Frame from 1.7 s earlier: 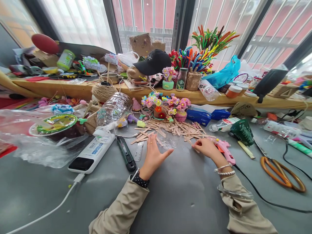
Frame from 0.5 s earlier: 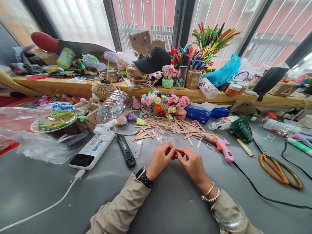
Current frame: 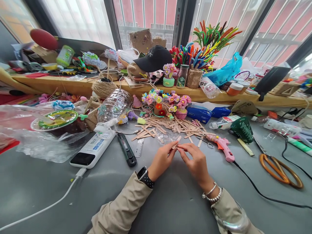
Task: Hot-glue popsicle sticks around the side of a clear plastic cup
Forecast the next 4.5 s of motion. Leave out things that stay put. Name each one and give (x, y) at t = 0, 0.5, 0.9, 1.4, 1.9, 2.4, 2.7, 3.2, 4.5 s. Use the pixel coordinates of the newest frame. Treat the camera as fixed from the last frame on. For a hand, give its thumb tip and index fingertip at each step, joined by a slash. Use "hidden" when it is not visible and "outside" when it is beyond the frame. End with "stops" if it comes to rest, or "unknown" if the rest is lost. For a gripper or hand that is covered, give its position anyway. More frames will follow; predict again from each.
left hand: (176, 149)/(180, 142) (178, 156)/(183, 142) (177, 154)/(182, 144) (176, 153)/(182, 145) (177, 148)/(179, 146) (179, 149)/(179, 156) (178, 148)/(177, 157) (173, 146)/(172, 156) (177, 149)/(178, 160)
right hand: (181, 150)/(178, 147) (180, 152)/(176, 150) (180, 152)/(175, 151) (178, 151)/(176, 152) (182, 149)/(179, 146) (181, 151)/(177, 149) (182, 148)/(179, 149) (193, 145)/(193, 154) (180, 153)/(174, 145)

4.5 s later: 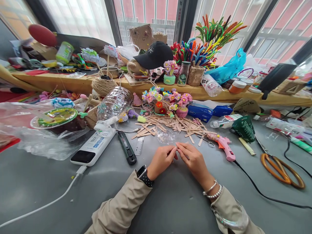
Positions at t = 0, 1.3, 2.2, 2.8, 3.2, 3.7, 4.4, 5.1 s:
wooden popsicle stick: (176, 148) (178, 148) (182, 143) (182, 143) (181, 143) (183, 145) (183, 147) (185, 149)
left hand: (177, 149)/(178, 159) (179, 149)/(180, 156) (175, 145)/(176, 155) (177, 145)/(180, 151) (178, 146)/(182, 144) (180, 150)/(184, 150) (181, 151)/(185, 154) (182, 152)/(184, 158)
right hand: (180, 152)/(174, 144) (181, 151)/(176, 145) (200, 140)/(196, 149) (190, 142)/(187, 138) (190, 142)/(187, 139) (190, 142)/(187, 138) (190, 141)/(186, 140) (197, 139)/(191, 138)

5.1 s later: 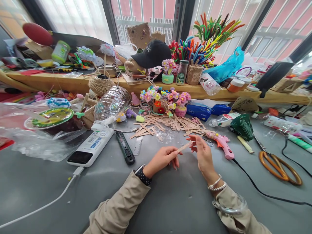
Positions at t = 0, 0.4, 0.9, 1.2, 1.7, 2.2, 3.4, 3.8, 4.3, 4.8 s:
wooden popsicle stick: (183, 148) (181, 146) (179, 139) (180, 140) (179, 140) (180, 142) (183, 143) (183, 145) (181, 142) (183, 142)
left hand: (180, 151)/(183, 156) (179, 150)/(182, 155) (176, 146)/(179, 147) (178, 147)/(180, 150) (176, 146)/(179, 148) (180, 149)/(182, 154) (183, 152)/(185, 158) (183, 152)/(185, 161) (182, 151)/(181, 160) (184, 153)/(182, 163)
right hand: (196, 138)/(189, 136) (187, 144)/(185, 142) (185, 148)/(185, 142) (183, 144)/(182, 142) (185, 143)/(182, 141) (180, 148)/(174, 141) (184, 143)/(178, 147) (185, 143)/(179, 148) (181, 146)/(175, 144) (183, 144)/(177, 148)

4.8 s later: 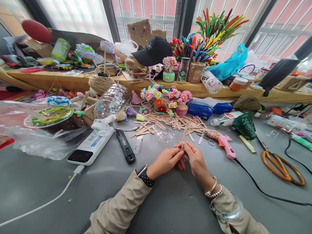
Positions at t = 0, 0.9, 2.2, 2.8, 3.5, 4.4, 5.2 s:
wooden popsicle stick: (184, 141) (185, 143) (187, 144) (185, 148) (181, 142) (184, 155) (182, 152)
pink hot glue gun: (224, 140) (224, 140) (224, 140) (224, 140) (224, 140) (223, 139) (203, 141)
left hand: (185, 152)/(183, 162) (188, 154)/(186, 164) (189, 158)/(187, 169) (183, 153)/(177, 165) (177, 144)/(176, 141) (175, 154)/(176, 154) (169, 142)/(169, 139)
right hand: (184, 144)/(178, 147) (186, 143)/(182, 149) (189, 140)/(185, 150) (191, 139)/(189, 136) (191, 139)/(186, 140) (223, 142)/(225, 145) (202, 148)/(208, 142)

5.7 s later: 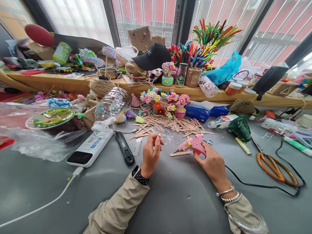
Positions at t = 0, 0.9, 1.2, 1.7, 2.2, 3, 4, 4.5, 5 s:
left hand: (158, 138)/(160, 139) (160, 138)/(162, 139) (161, 139)/(163, 140) (163, 139)/(165, 141) (163, 140)/(165, 142) (170, 157)/(169, 150) (170, 157)/(171, 153) stops

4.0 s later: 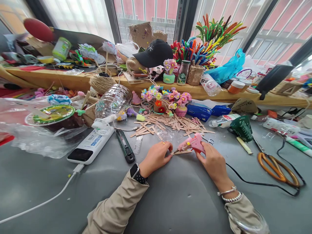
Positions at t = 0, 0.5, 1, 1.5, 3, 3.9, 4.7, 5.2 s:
pink hot glue gun: (194, 142) (195, 142) (197, 142) (197, 142) (201, 142) (203, 142) (204, 142) (205, 142)
right hand: (197, 150)/(199, 143) (198, 150)/(200, 143) (200, 149)/(202, 143) (200, 149)/(202, 144) (205, 149)/(206, 143) (208, 149)/(209, 142) (210, 148)/(211, 143) (211, 148)/(212, 143)

